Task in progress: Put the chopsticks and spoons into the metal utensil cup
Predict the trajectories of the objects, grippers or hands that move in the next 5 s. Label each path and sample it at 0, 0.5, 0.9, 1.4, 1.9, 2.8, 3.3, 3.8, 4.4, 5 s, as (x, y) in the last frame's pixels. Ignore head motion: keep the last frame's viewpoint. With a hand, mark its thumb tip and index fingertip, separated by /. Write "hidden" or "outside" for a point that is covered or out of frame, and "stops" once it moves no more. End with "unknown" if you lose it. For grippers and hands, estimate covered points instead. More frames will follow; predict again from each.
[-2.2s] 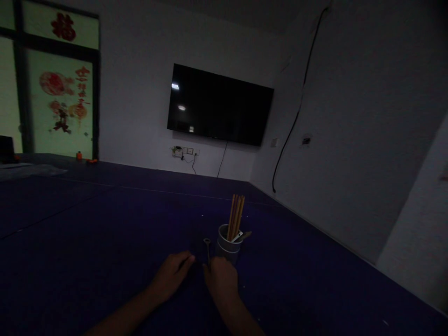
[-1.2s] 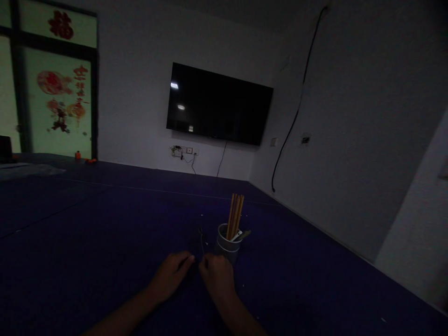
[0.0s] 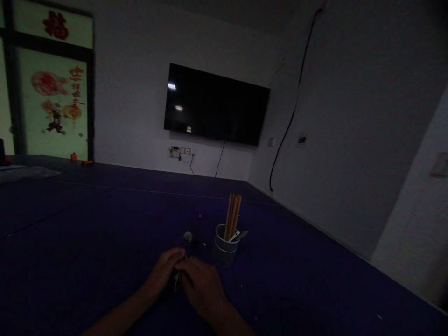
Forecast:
metal utensil cup: (225, 247) (225, 247) (225, 247) (225, 247) (225, 247) (228, 243) (243, 239) (255, 237) (253, 241) (253, 241)
bunch of wooden chopsticks: (232, 217) (232, 217) (232, 217) (232, 217) (232, 217) (233, 216) (248, 215) (261, 214) stops
small long-handled metal spoon: (183, 259) (233, 239) (231, 237) (226, 236) (225, 239) hidden hidden hidden hidden hidden
bunch of white and metal spoons: (237, 235) (237, 235) (237, 235) (237, 235) (237, 235) (237, 236) (254, 233) (268, 231) stops
left hand: (184, 249)/(186, 262) (190, 251)/(196, 252) (190, 253)/(196, 256) (190, 252)/(196, 258) (190, 253)/(196, 261) (191, 253)/(196, 265) (192, 253)/(197, 265) (193, 253)/(197, 264) (194, 257)/(197, 251) (193, 263)/(193, 272)
right hand: (183, 274)/(173, 271) (237, 246)/(226, 238) (230, 240)/(221, 236) (224, 238)/(222, 236) (222, 238)/(224, 235) (215, 241)/(246, 232) unknown

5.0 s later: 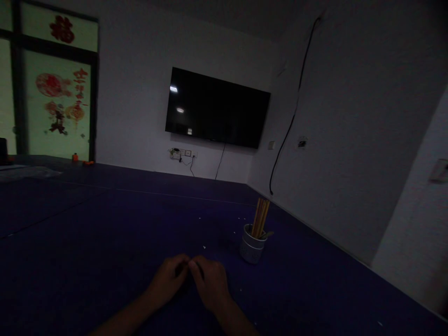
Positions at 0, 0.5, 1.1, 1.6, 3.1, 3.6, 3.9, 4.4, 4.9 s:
metal utensil cup: (253, 245) (253, 245) (253, 245) (252, 238) (134, 222) stops
bunch of wooden chopsticks: (260, 218) (260, 218) (260, 218) (260, 218) (123, 199) (128, 199) stops
bunch of white and metal spoons: (268, 235) (268, 235) (268, 235) (265, 237) (142, 208) (145, 207) stops
left hand: (192, 266)/(192, 275) (192, 265)/(191, 274) (189, 268)/(190, 276) (191, 264)/(191, 275) (146, 223)/(132, 217) (146, 223)/(134, 212) unknown
right hand: (191, 262)/(188, 270) (189, 263)/(187, 270) (204, 250)/(201, 251) (245, 240)/(248, 242) (187, 265)/(181, 266) (187, 268)/(180, 273) (186, 267)/(181, 277) (189, 261)/(191, 277) (200, 252)/(198, 268)

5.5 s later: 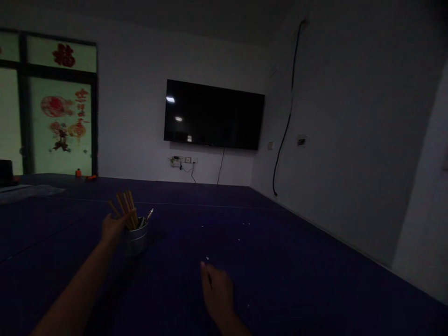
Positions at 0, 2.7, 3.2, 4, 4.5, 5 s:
right hand: (204, 263)/(201, 282) (198, 271)/(201, 293) stops

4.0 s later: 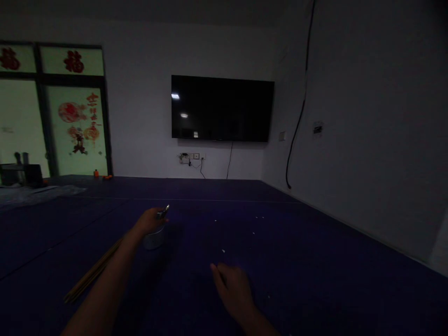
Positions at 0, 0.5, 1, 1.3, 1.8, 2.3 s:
bunch of white and metal spoons: (164, 212) (162, 214) (154, 214) (143, 202) (137, 225) (130, 246)
left hand: (165, 221)/(167, 213) (165, 218)/(162, 221) (158, 210)/(155, 215) (138, 190)/(135, 195) unknown

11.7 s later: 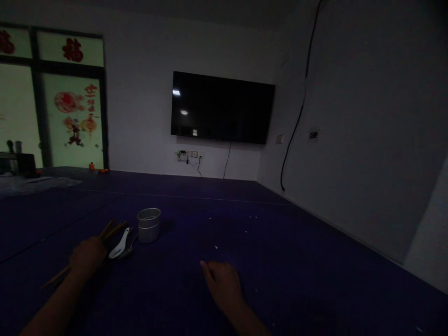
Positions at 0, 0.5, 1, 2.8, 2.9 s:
bunch of wooden chopsticks: hidden (86, 253) (137, 212) (192, 272) (192, 272)
right hand: (203, 261)/(206, 281) (203, 261)/(207, 281) (204, 260)/(201, 272) (201, 284)/(185, 265) (201, 284)/(186, 265)

